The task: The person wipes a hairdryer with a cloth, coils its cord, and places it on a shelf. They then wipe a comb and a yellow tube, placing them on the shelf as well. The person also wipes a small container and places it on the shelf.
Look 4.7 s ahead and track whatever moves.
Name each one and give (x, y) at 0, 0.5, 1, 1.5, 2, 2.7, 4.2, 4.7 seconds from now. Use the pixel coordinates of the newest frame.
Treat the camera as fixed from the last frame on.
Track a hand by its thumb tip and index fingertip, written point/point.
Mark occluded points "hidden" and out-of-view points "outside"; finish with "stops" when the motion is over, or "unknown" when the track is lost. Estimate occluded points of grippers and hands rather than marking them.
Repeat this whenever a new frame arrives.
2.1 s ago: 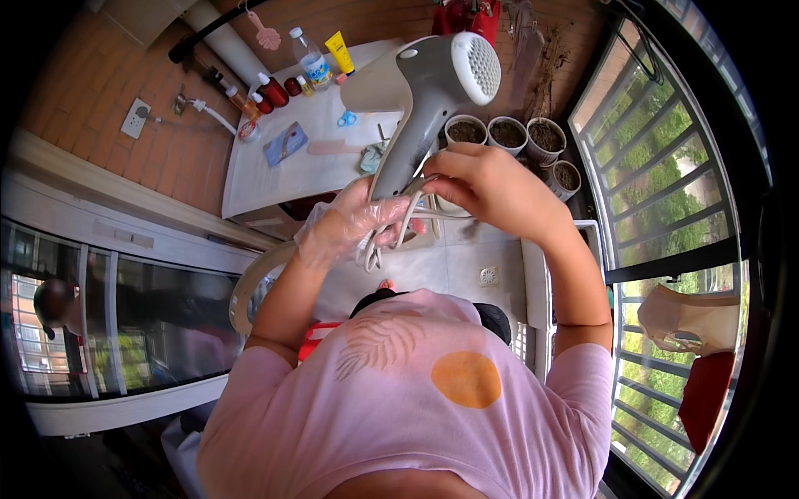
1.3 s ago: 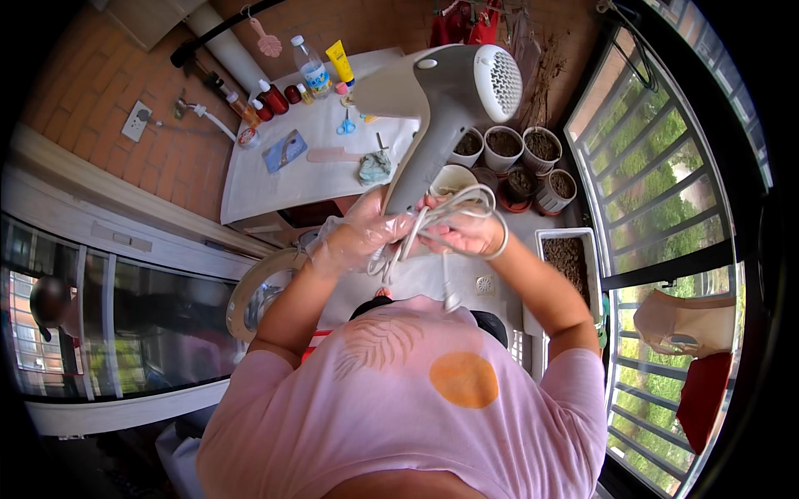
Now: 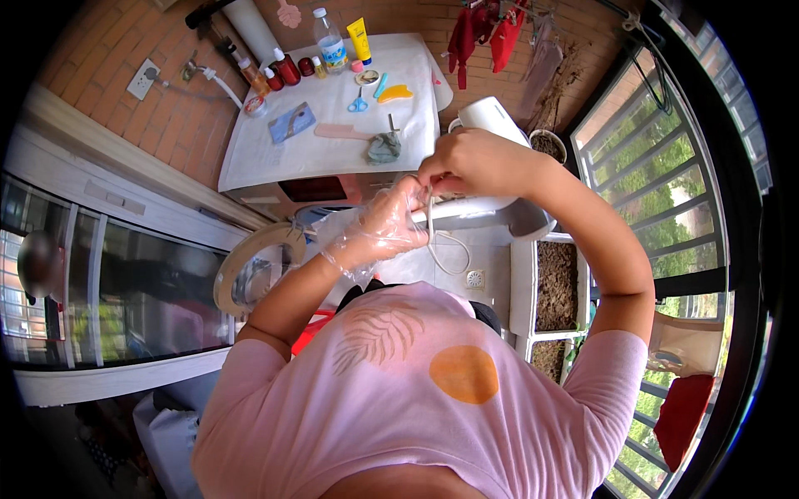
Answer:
white and grey hair dryer with cord: (506, 187) (509, 150) (483, 102) (486, 78) (486, 83) (392, 110) (338, 115) (274, 105)
left hand: (423, 233)/(425, 192) (437, 226)/(432, 181) (431, 196)/(407, 164) (444, 210)/(417, 162) (437, 207)/(425, 165) (428, 220)/(427, 185) (409, 189)/(406, 169) (337, 138)/(348, 146)
right hand: (442, 193)/(441, 186) (440, 174)/(441, 166) (443, 207)/(429, 194) (441, 165)/(436, 137) (456, 178)/(428, 145) (428, 217)/(410, 181) (395, 218)/(409, 172) (350, 194)/(347, 150)

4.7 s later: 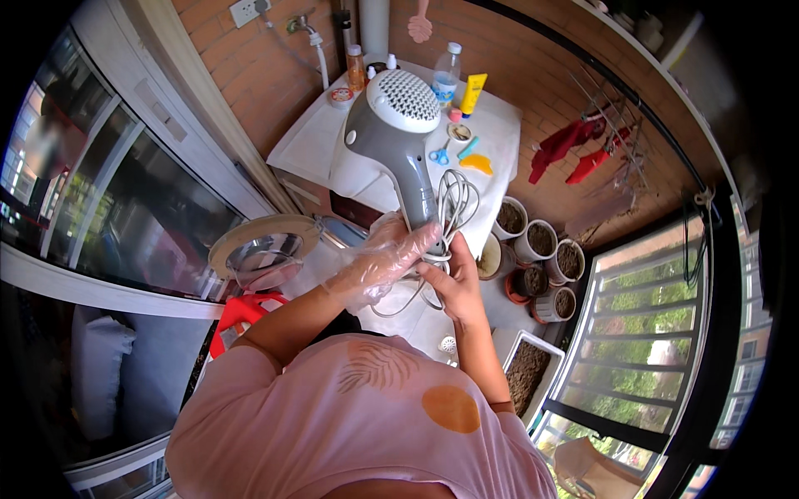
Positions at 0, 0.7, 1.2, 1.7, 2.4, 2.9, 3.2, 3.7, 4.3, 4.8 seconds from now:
white and grey hair dryer with cord: (390, 140) (353, 34) (324, 34) (354, 35) (366, 29) (385, 33) (408, 39) (427, 26) (449, 4) outside
left hand: (442, 226)/(439, 225) (313, 71)/(342, 63) (326, 35)/(339, 47) (368, 58)/(369, 48) (387, 44)/(387, 50) (350, 56)/(347, 44) (340, 53)/(339, 43) (340, 62)/(337, 53) (321, 75)/(318, 64) (270, 93)/(270, 88)
right hand: (416, 269)/(431, 223) (386, 103)/(358, 93) (356, 93)/(343, 88) (378, 87)/(372, 84) (400, 82)/(378, 80) (424, 75)/(385, 69) (421, 80)/(387, 73) (425, 81)/(395, 67) (464, 51)/(429, 42) outside

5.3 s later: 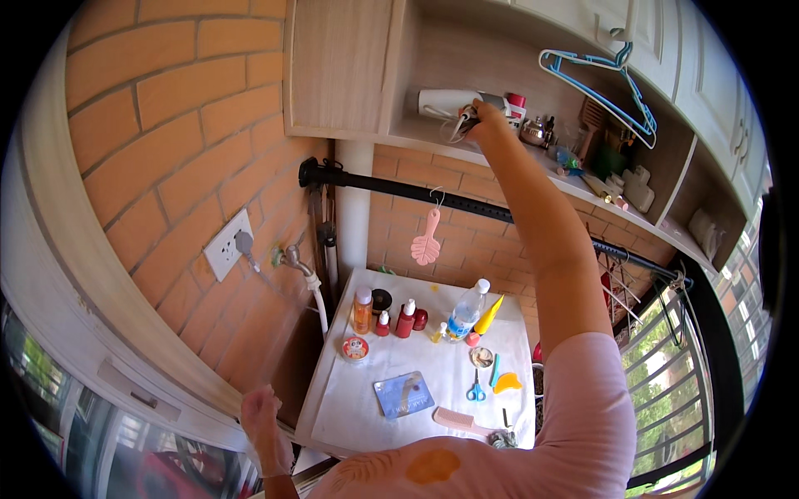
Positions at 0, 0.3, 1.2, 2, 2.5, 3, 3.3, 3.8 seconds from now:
left hand: (270, 395)/(267, 392) (275, 387)/(271, 383) (285, 394)/(280, 387) (291, 395)/(289, 389) (292, 392)/(290, 387) (301, 399)/(298, 394) (303, 400)/(300, 394) (310, 399)/(308, 396)
right hand: (473, 98)/(468, 102) (466, 103)/(461, 109) (474, 104)/(474, 130) (460, 114)/(474, 109) (454, 117)/(458, 115) (484, 120)/(479, 125) (479, 132)/(486, 137) (436, 115)/(449, 110)

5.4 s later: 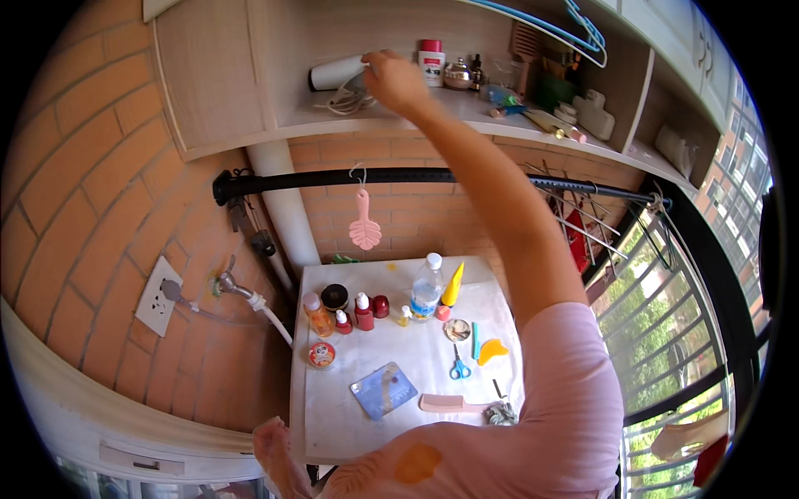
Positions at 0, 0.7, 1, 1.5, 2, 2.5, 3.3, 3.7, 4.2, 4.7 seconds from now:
dark tube with copper cap: (546, 122) (521, 85) (509, 68) (479, 97) (459, 104) stops
cream tube with gold cap: (557, 127) (557, 127) (557, 127) (553, 125) (550, 123) (547, 121) (477, 107) stops
pale tube with pink cap: (572, 131) (572, 131) (572, 131) (572, 131) (572, 131) (565, 126) (555, 120) (544, 89) (492, 109) hidden
left hand: (282, 429)/(279, 424) (311, 426)/(307, 422) (318, 428)/(314, 424) (321, 421)/(318, 418) (316, 422)/(314, 420) (333, 417)/(328, 413) (327, 428)/(322, 423) (339, 422)/(334, 417) (338, 427)/(334, 424) (340, 420)/(336, 416)
right hand: (386, 68)/(381, 61) (514, 111)/(500, 108) (537, 68)/(530, 59) (499, 95)/(502, 95) (509, 99)/(518, 92) (551, 125)/(556, 128) (571, 118)/(573, 112) (560, 112)/(556, 104) (495, 108)/(498, 102) (464, 113)/(462, 108)

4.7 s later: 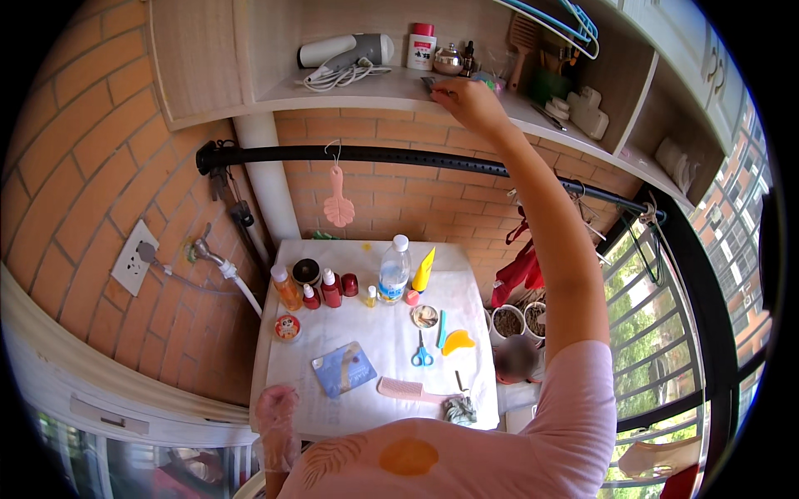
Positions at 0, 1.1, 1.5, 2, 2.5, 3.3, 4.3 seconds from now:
left hand: (292, 393)/(289, 390) (298, 388)/(294, 384) (308, 381)/(305, 378) (311, 379)/(308, 376) (303, 387)/(300, 383) (304, 391)/(302, 387) (298, 391)/(296, 388)
right hand: (437, 96)/(437, 91) (485, 81)/(486, 65) (499, 91)/(483, 77) (455, 99)/(437, 76) (468, 98)/(458, 76) (455, 99)/(446, 88) (476, 75)/(474, 69)

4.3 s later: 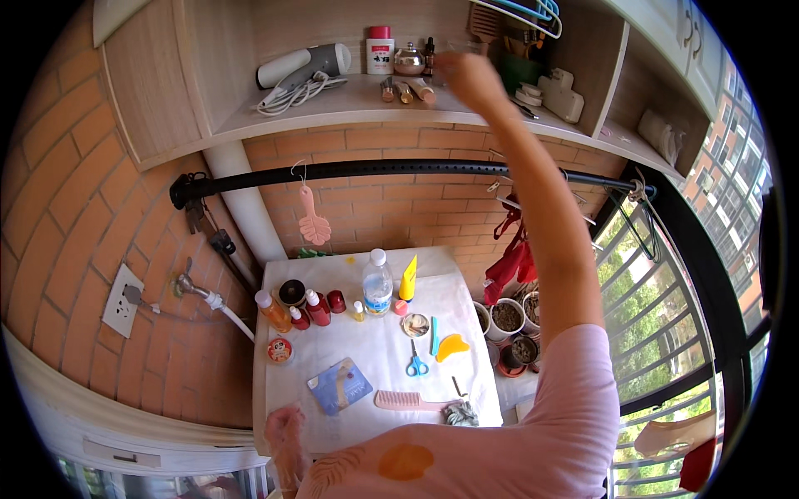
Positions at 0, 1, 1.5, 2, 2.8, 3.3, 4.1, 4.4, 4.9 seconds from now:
left hand: (295, 413)/(293, 411) (297, 428)/(293, 422) (301, 440)/(296, 436) (307, 464)/(303, 461) (315, 400)/(307, 402) (285, 445)/(283, 444) (287, 436)/(285, 434) (285, 442)/(284, 441) (272, 442)/(272, 442)
right hand: (436, 72)/(434, 66) (525, 101)/(528, 95) (451, 302)/(449, 297) (431, 316)/(430, 308) (465, 421)/(459, 408) (366, 426)/(365, 415) (379, 390)/(379, 390) (339, 349)/(343, 345) (350, 373)/(351, 374)

